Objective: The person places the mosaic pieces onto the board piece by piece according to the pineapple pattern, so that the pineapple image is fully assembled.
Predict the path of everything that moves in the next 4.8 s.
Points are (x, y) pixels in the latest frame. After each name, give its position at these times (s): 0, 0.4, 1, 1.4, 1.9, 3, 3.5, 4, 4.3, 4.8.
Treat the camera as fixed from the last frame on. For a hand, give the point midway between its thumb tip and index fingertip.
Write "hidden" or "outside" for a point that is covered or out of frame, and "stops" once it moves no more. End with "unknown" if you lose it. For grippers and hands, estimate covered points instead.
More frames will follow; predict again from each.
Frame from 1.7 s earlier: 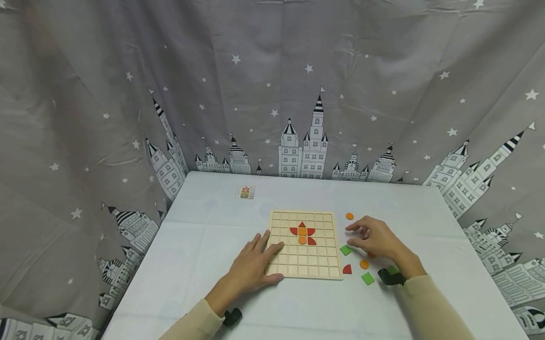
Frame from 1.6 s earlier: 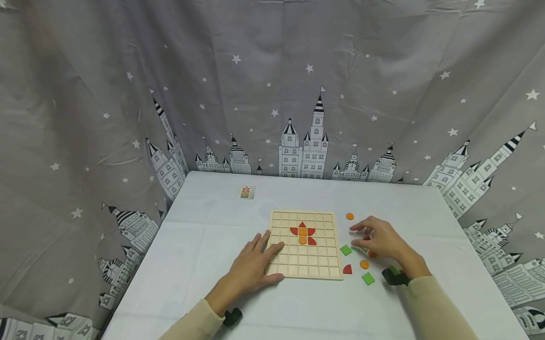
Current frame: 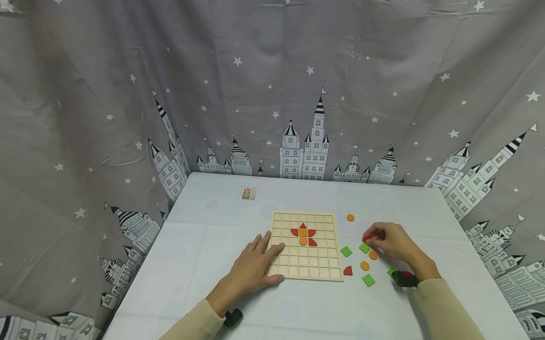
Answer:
red quarter-circle tile: (367, 239) (360, 232) (339, 228) (318, 230) (301, 234) (294, 240) stops
right hand: (355, 241) (346, 234) (326, 229) (306, 230) (289, 233) (286, 236) (285, 239) (285, 239) (289, 235) (313, 236)

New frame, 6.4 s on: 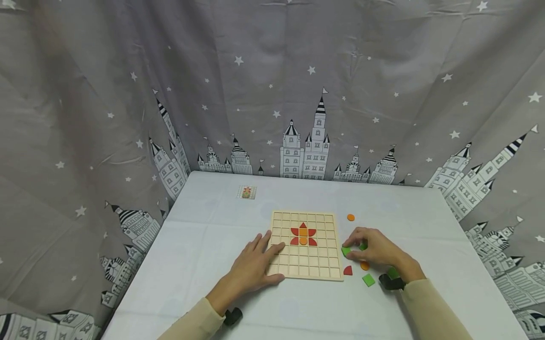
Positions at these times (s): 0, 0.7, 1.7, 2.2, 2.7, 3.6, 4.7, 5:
green square tile: (347, 251) (331, 244) (309, 251) (306, 251) stops
right hand: (333, 251) (319, 245) (298, 252) (295, 253) (292, 253) (300, 242) (334, 214) (336, 218)

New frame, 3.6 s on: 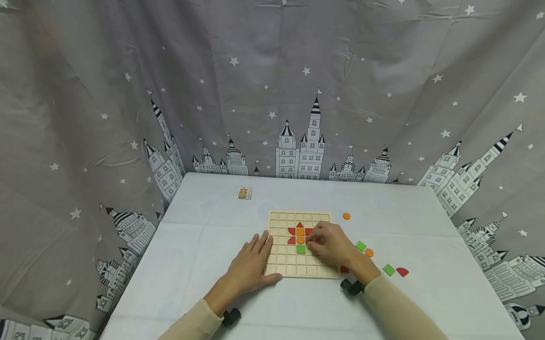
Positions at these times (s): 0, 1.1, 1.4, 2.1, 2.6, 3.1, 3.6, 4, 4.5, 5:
orange round tile: (347, 216) (347, 216) (346, 218) (343, 219) (333, 231) (321, 245) (316, 251) (312, 251) stops
right hand: (297, 242) (330, 213) (332, 217) (330, 220) (320, 233) (310, 246) (305, 252) (301, 251) (299, 251) (309, 248)

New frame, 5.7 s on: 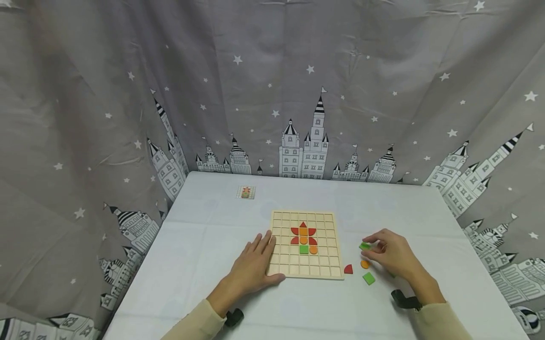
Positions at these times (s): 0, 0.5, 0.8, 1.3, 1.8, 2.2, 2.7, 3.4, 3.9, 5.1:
orange round tile: (373, 253) (373, 253) (373, 253) (372, 253) (359, 248) (344, 244) (324, 245) (301, 250) (296, 250) (294, 249)
right hand: (352, 248) (362, 255) (360, 255) (359, 254) (347, 248) (333, 245) (312, 246) (291, 251) (286, 252) (296, 251)

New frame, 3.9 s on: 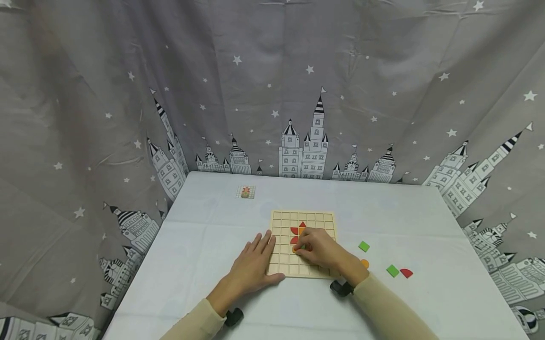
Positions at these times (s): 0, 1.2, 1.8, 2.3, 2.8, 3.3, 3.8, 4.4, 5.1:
orange round tile: (364, 263) (364, 263) (364, 263) (364, 263) (365, 263) (362, 262) (352, 257) (336, 256) (315, 260)
right hand: (285, 252) (296, 250) (327, 254) (346, 261) (353, 263) (349, 262) (341, 257) (324, 256) (304, 261)

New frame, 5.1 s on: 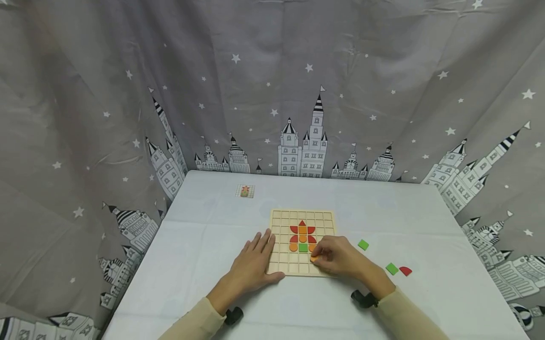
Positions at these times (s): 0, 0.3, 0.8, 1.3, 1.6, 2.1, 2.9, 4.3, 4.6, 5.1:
orange round tile: (314, 259) (309, 259) (304, 257) stops
green square tile: (363, 245) (363, 245) (363, 245) (363, 245) (363, 245) (363, 245) (363, 245) (361, 244) (356, 245) (339, 251)
right hand: (304, 259) (299, 261) (293, 260) (292, 261) (294, 259) (309, 250) (337, 243) (349, 244) (343, 244) (327, 253)

